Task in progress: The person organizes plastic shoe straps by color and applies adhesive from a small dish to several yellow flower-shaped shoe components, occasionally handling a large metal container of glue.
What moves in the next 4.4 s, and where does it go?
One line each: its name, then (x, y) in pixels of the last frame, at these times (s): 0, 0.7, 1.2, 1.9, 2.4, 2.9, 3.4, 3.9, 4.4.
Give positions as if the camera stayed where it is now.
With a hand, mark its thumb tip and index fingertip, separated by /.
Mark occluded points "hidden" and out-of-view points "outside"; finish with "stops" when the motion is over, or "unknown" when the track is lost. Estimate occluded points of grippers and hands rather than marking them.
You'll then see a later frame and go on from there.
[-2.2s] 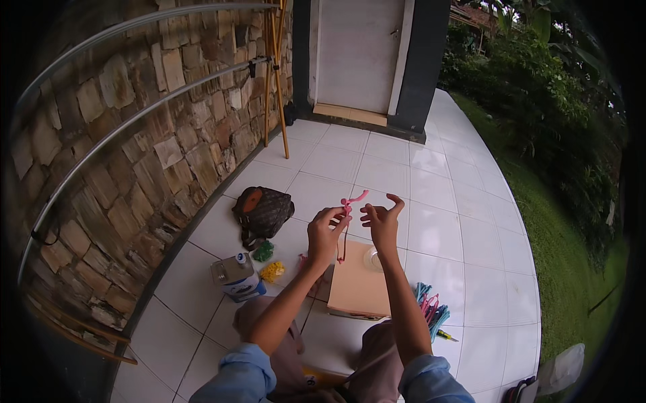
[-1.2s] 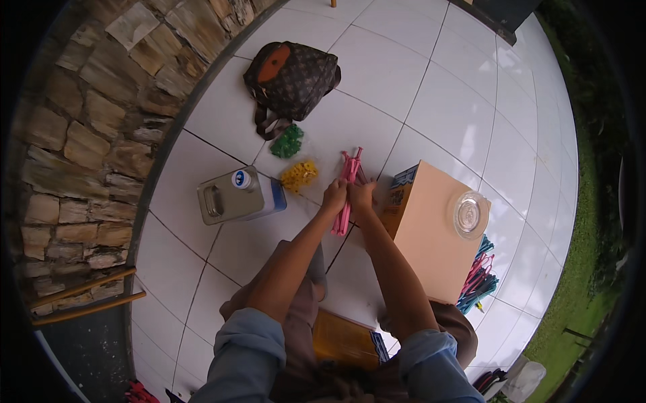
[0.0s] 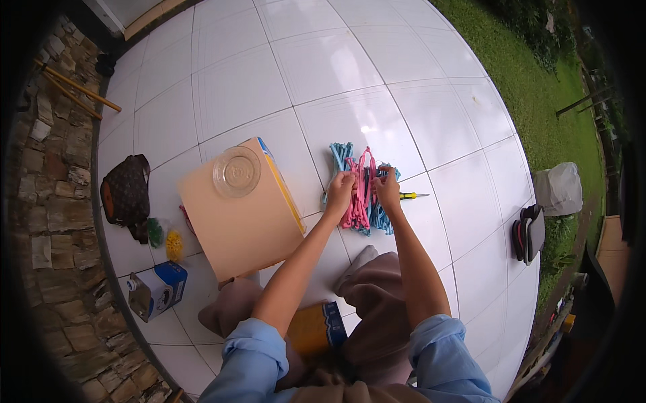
pair of pink plastic shoe straps: (364, 176) (371, 162) (433, 152) (250, 230) (256, 237) (311, 279) (254, 231) (313, 224) (289, 212)
left hand: (354, 174)/(358, 177) (361, 173)/(360, 161) (389, 190)/(378, 135) (225, 230)/(214, 204) (216, 244)/(269, 231) (279, 278)/(342, 265) (179, 218)/(222, 128) (224, 226)/(217, 155) (282, 350)/(268, 356)
right hand: (374, 179)/(379, 169) (384, 174)/(401, 165) (439, 131)/(481, 83) (301, 251)/(477, 57) (303, 262)/(497, 56) (381, 291)/(599, 128) (253, 225)/(363, 123) (308, 189)/(366, 120) (288, 214)/(299, 135)

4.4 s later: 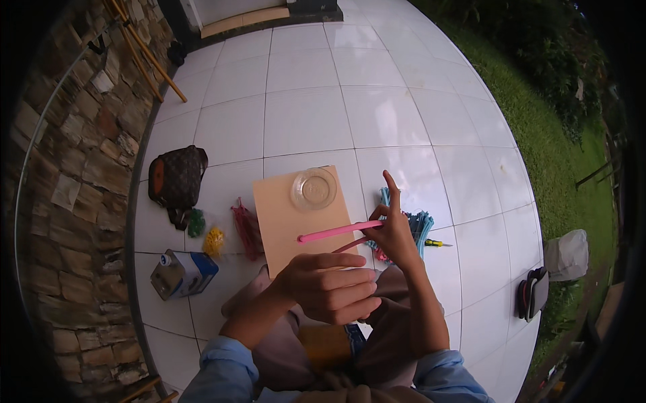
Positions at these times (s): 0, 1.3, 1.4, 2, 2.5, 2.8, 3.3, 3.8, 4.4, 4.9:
pair of pink plastic shoe straps: (368, 225) (381, 215) (380, 215) (343, 209) stops
left hand: (378, 303)/(380, 298) (347, 231)/(345, 219) (346, 230)/(344, 218) (315, 222)/(318, 216) (311, 225)/(317, 215) (312, 231)/(325, 213) (318, 234)/(329, 212) (326, 234)/(330, 212) stops
right hand: (365, 227)/(390, 172) (395, 231)/(404, 171) (396, 230)/(405, 169) (350, 215)/(359, 184) (350, 215)/(362, 191) (350, 218)/(363, 197) (352, 219)/(363, 200) (355, 212)/(362, 199) (356, 213)/(363, 201) (353, 214)/(358, 200)

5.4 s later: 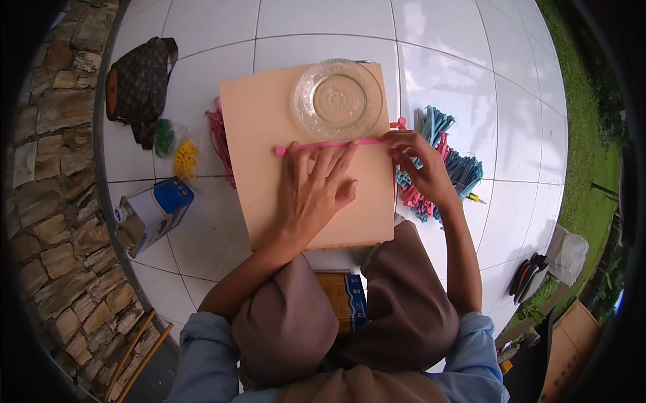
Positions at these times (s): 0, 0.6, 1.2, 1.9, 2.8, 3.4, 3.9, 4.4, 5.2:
pair of pink plastic shoe straps: (373, 141) (368, 140) (370, 140) (378, 141) (378, 140) (386, 161) hidden hidden hidden
left hand: (348, 181)/(353, 143) (350, 183)/(354, 147) (354, 181)/(354, 146) (349, 182)/(353, 145) (351, 184)/(355, 145) (324, 177)/(331, 164) unknown
right hand: (397, 157)/(391, 140) (400, 137)/(354, 92) (394, 129)/(338, 89) (397, 158)/(376, 147) (397, 157)/(380, 145) (399, 162)/(411, 144) unknown

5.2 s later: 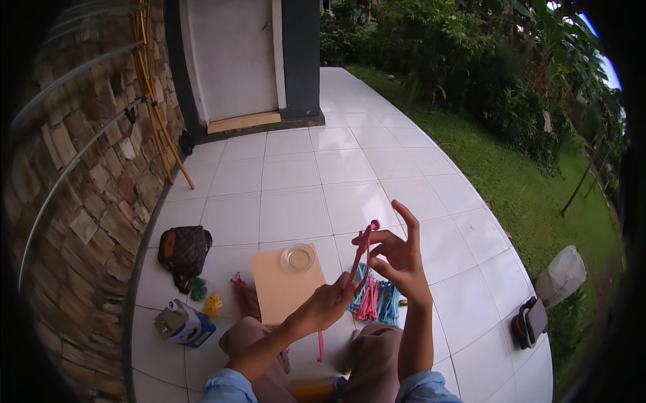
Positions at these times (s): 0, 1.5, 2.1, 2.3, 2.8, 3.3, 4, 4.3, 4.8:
pair of pink plastic shoe straps: (359, 256) (329, 254) (327, 248) (342, 252) (335, 272) (323, 279) stops
left hand: (351, 287)/(348, 287) (324, 245)/(330, 263) (316, 236)/(318, 240) (317, 248)/(313, 249) (308, 278)/(303, 277) (300, 284)/(297, 284) stops
right hand: (367, 255)/(391, 203) (351, 233)/(338, 218) (336, 238)/(346, 218) (348, 236)/(360, 213) (339, 267)/(350, 236) (327, 277)/(338, 248) (327, 277)/(338, 250) (328, 276)/(338, 257) (328, 275)/(336, 256)

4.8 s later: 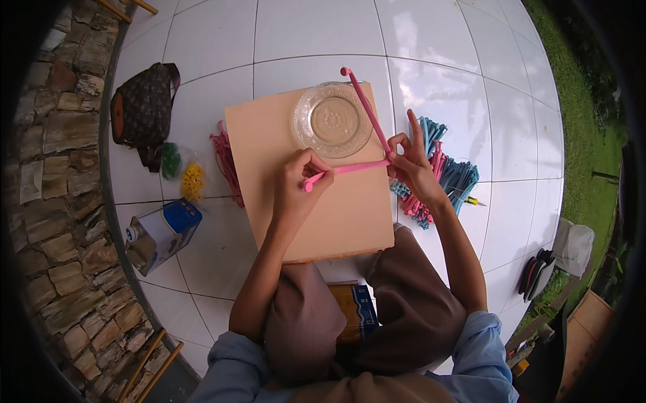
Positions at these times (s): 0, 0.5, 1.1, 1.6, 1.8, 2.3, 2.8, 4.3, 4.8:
left hand: (330, 171)/(322, 172) (329, 171)/(320, 172) (329, 173)/(328, 171) (325, 188)/(344, 174) stops
right hand: (390, 154)/(407, 113) (390, 148)/(411, 112) (388, 148)/(408, 112) (387, 151)/(408, 115) (387, 152)/(401, 124) (386, 162)/(368, 162) (387, 164)/(367, 163) unknown

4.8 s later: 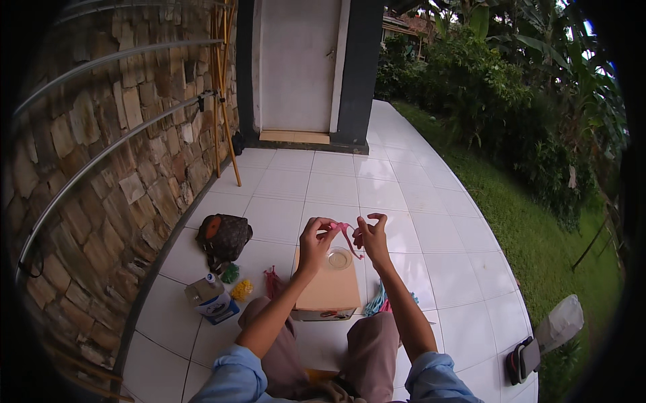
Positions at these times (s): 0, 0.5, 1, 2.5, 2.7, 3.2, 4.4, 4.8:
pair of pink plastic shoe straps: (340, 228) (317, 262) (285, 265) (277, 288) hidden hidden hidden hidden
clear bag of yellow flowers: (241, 289) (241, 289) (241, 289) (241, 289) (254, 291) (267, 282) (261, 269) (259, 270)
pink plastic shoe strap: hidden hidden hidden hidden (274, 289) (279, 285) (268, 254) (275, 272)
left hand: (338, 228)/(334, 226) (308, 236)/(306, 235) (282, 264)/(284, 262) (264, 308)/(259, 299) (257, 293)/(254, 291) (260, 253)/(260, 253) (245, 253)/(255, 260) (243, 258)/(252, 262)
right hand: (356, 222)/(369, 220) (309, 275)/(326, 245) (282, 280)/(293, 260) (273, 317)/(277, 314) (266, 302)/(267, 299) (269, 260)/(267, 242) (282, 252)/(288, 237) (274, 257)/(278, 239)

